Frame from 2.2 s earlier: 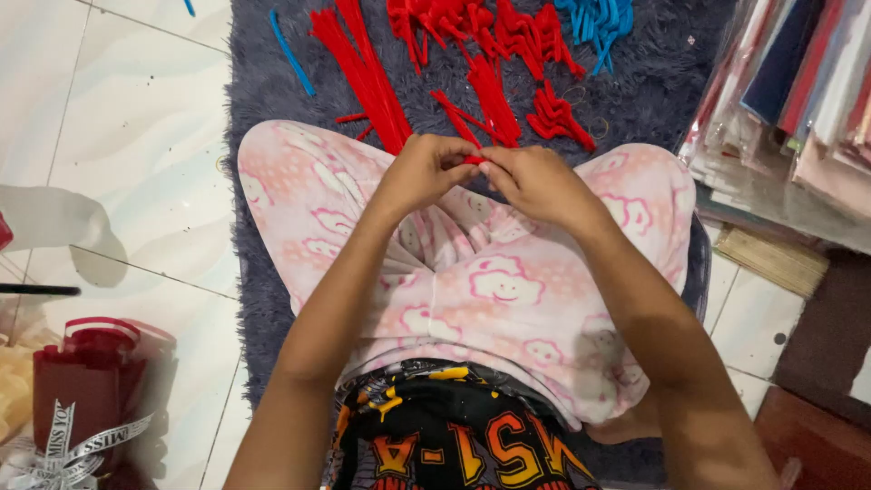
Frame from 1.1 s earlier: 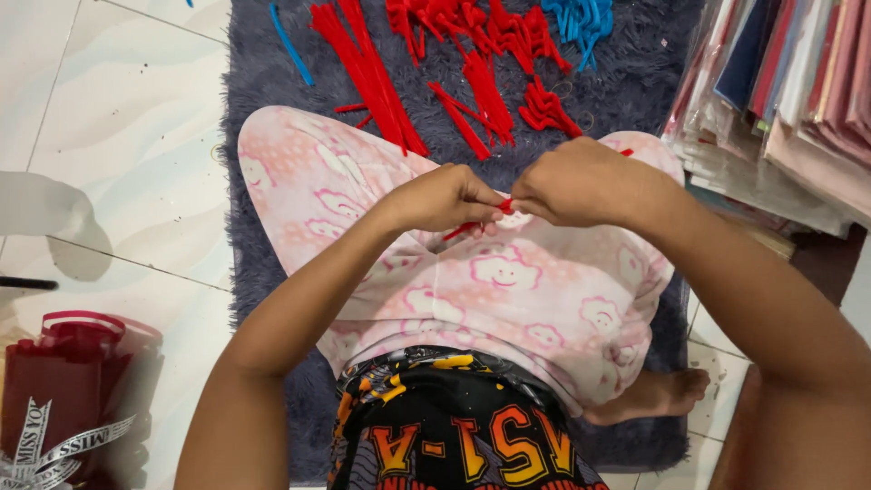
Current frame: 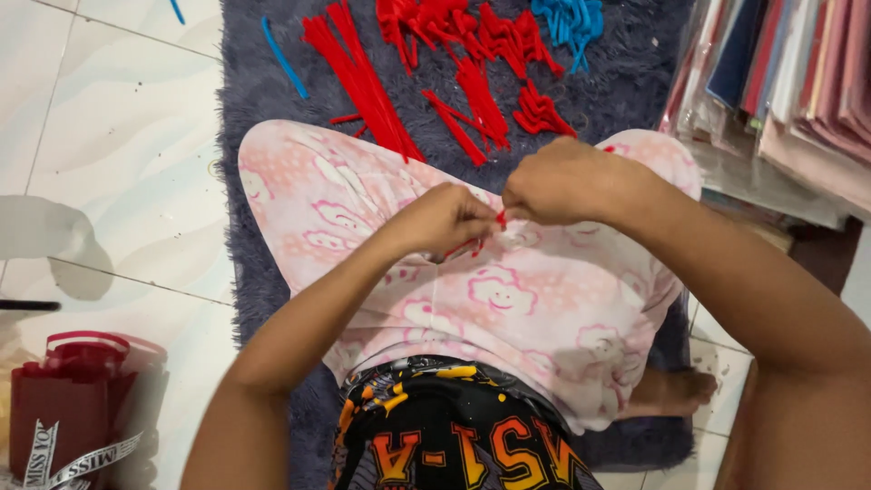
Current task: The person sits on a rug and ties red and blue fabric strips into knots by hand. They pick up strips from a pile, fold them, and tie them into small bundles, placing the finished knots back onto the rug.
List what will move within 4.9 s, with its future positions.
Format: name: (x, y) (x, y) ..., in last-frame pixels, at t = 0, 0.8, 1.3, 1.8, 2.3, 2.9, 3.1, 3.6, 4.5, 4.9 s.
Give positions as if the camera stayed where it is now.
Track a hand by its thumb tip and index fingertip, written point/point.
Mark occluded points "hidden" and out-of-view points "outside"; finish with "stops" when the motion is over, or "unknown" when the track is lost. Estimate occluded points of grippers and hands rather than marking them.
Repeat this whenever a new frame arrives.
red pipe cleaner bundle: (498, 219) (449, 108) (445, 111) (450, 118) (443, 109) (450, 125) (468, 142) (471, 141) (462, 147) (464, 179)
left hand: (492, 229)/(501, 229) (455, 95)/(464, 95) (453, 96)/(461, 100) (453, 95)/(459, 104) (450, 75)/(456, 90) (459, 105)/(457, 113) (471, 139)/(470, 143) (483, 126)/(487, 129) (472, 140)/(477, 143) (471, 171)/(477, 174)
right hand: (512, 215)/(527, 215) (470, 106)/(461, 100) (470, 110)/(472, 114) (463, 114)/(462, 120) (458, 114)/(469, 138) (475, 112)/(467, 121) (466, 124)/(467, 123) (471, 111)/(475, 116) (476, 132)/(470, 118) (482, 155)/(473, 152)

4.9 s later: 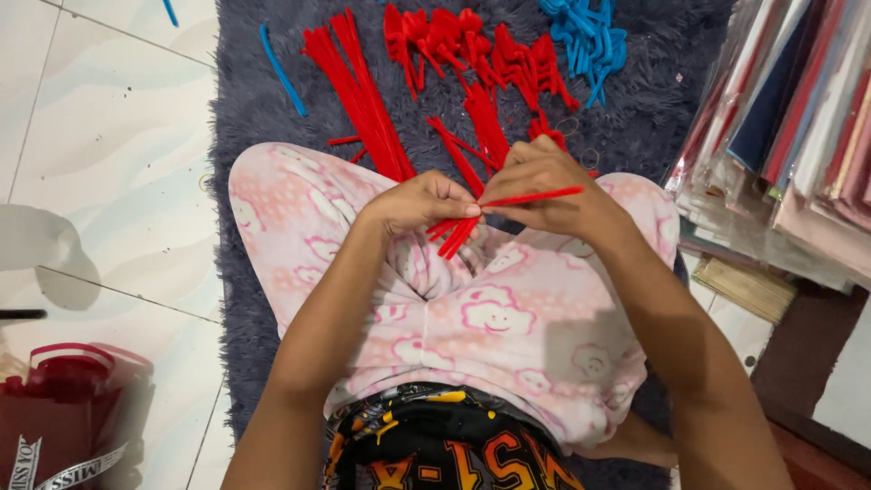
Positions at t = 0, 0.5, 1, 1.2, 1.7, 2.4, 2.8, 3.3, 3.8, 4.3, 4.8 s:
red pipe cleaner bundle: (464, 225) (474, 232) (473, 231) (471, 227) (472, 203) (472, 198) (471, 227) (472, 228) (476, 184) (463, 186) (484, 169)
single long red pipe cleaner: hidden hidden hidden hidden (530, 225) (529, 218) (504, 241) (476, 203) (449, 166) (422, 131) (430, 120)
left hand: (473, 211)/(479, 212) (482, 218)/(486, 217) (480, 222)/(482, 222) (481, 223)/(480, 221) (480, 201)/(484, 192) (476, 196)/(480, 188) (480, 220)/(483, 217) (484, 222)/(487, 219) (473, 187)/(474, 182) (468, 178)/(468, 172) (475, 168)/(479, 149)
right hand: (484, 212)/(475, 208) (492, 217)/(488, 211) (486, 218)/(492, 211) (483, 211)/(485, 208) (480, 193)/(481, 190) (485, 181)/(485, 180) (484, 210)/(481, 207) (486, 214)/(485, 210) (478, 181)/(480, 174) (463, 172)/(463, 166) (489, 157)/(488, 151)

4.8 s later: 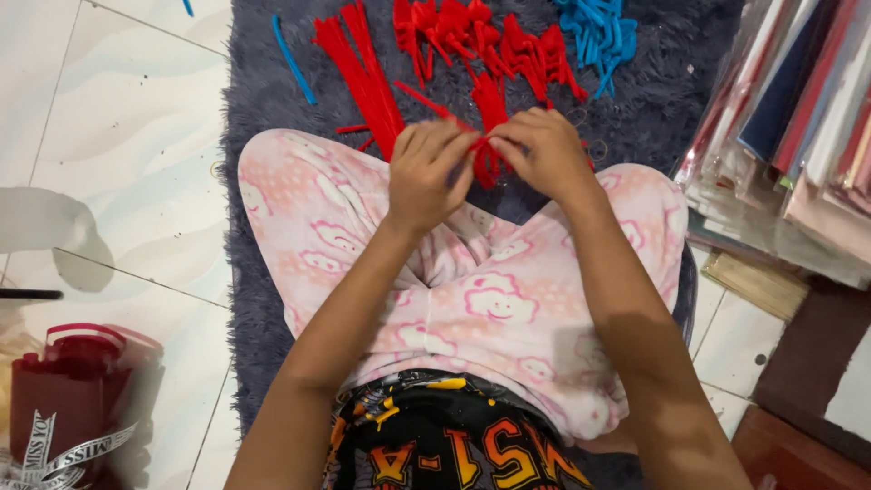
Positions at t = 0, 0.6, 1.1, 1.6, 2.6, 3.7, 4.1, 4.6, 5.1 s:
red pipe cleaner bundle: (485, 154) (487, 146) (479, 154) (479, 140) (461, 129) (468, 190) (467, 188) (465, 174) (476, 188)
single long red pipe cleaner: (433, 106) (358, 105) stops
left hand: (475, 152)/(479, 132) (480, 128)/(479, 126) (472, 123)/(471, 117) (474, 141)/(477, 137) (461, 111)/(479, 108) (487, 176)/(490, 189) (484, 173)/(488, 186) (481, 164)/(486, 175) (494, 189)/(489, 208)
right hand: (490, 142)/(489, 136) (505, 138)/(503, 134) (483, 156)/(483, 145) (493, 142)/(493, 138) (469, 146)/(466, 159) (492, 170)/(477, 157) (485, 165)/(474, 162) (483, 153)/(476, 144) (491, 166)/(496, 171)

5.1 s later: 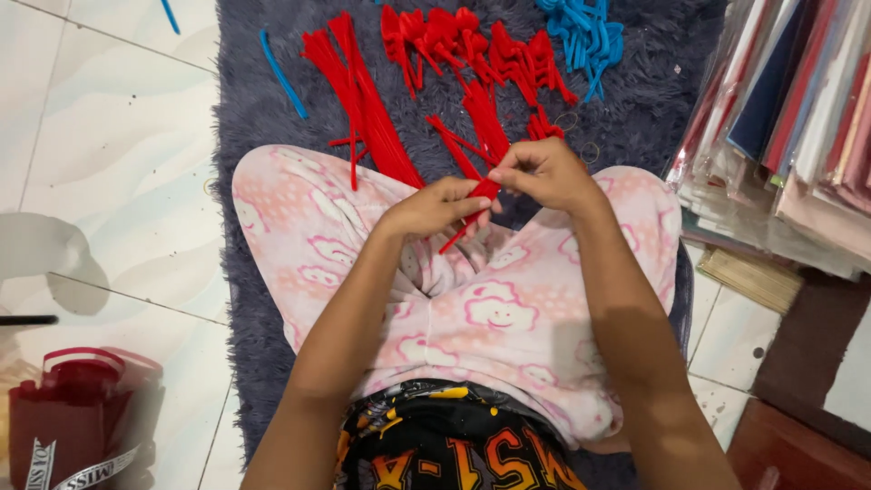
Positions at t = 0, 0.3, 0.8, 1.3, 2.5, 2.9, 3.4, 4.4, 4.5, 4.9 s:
red pipe cleaner bundle: (478, 199) (473, 206) (488, 247) (491, 268) (513, 147) (500, 148) (504, 175) (491, 211) (490, 214) (483, 239)
left hand: (496, 200)/(491, 219) (484, 210)/(474, 230) (493, 256)/(483, 273) (498, 275)/(481, 297) (518, 181)/(520, 156) (498, 149)/(506, 137) (520, 181)/(522, 167) (498, 230)/(496, 231) (499, 233)/(494, 235) (495, 259)/(487, 260)
right hand: (492, 176)/(497, 181) (484, 188)/(483, 188) (502, 227)/(523, 241) (509, 246)/(531, 259) (552, 163)/(526, 189) (535, 162)/(538, 154) (517, 164)/(522, 163) (498, 209)/(497, 186) (499, 212)/(497, 185) (480, 230)/(477, 214)

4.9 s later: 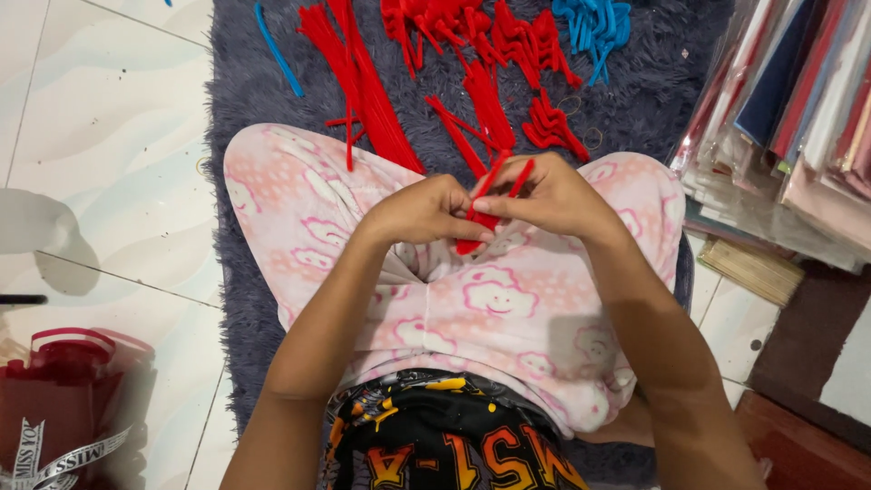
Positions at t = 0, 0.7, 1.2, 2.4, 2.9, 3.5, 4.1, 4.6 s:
red pipe cleaner bundle: (479, 220) (483, 210) (482, 200) (482, 201) (487, 203) (493, 173) (508, 212) (491, 173)
left hand: (491, 242)/(483, 243) (488, 218)/(473, 244) (487, 203)/(471, 222) (486, 204)/(473, 228) (490, 208)/(484, 223) (481, 184)/(472, 202) (501, 218)/(481, 227) (482, 177)/(491, 195)
right hand: (476, 212)/(473, 194) (481, 204)/(480, 191) (502, 220)/(490, 186) (494, 210)/(486, 189) (496, 210)/(498, 201) (525, 183)/(528, 176) (524, 176)/(524, 169) (503, 209)/(507, 211)

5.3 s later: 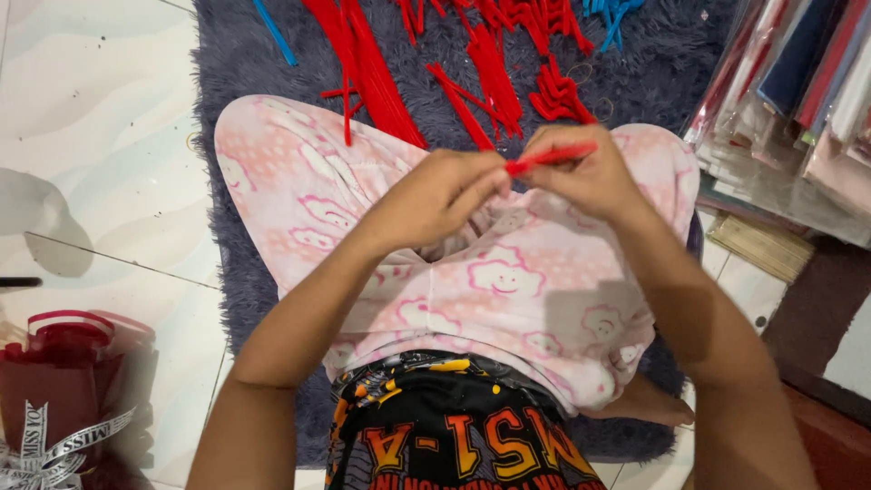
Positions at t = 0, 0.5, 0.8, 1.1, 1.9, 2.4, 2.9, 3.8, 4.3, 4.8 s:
red pipe cleaner bundle: (514, 167) (525, 190) (524, 182) (500, 140) (503, 188) (494, 190) (480, 116) (495, 98) (501, 91) (505, 89)
left hand: (502, 176)/(507, 190) (514, 196)/(508, 203) (510, 187)/(513, 203) (496, 147)/(494, 174) (493, 205)/(489, 215) (484, 196)/(479, 201) (495, 119)/(493, 140) (500, 105)/(507, 120) (511, 90)/(517, 107) (522, 98)/(521, 109)
right hand: (517, 175)/(519, 171) (523, 179)/(521, 180) (522, 180)/(524, 174) (504, 155)/(502, 148) (499, 199)/(501, 189) (494, 194)/(495, 195) (494, 146)/(502, 133) (503, 134)/(498, 140) (508, 127)/(503, 143) (517, 125)/(510, 136)

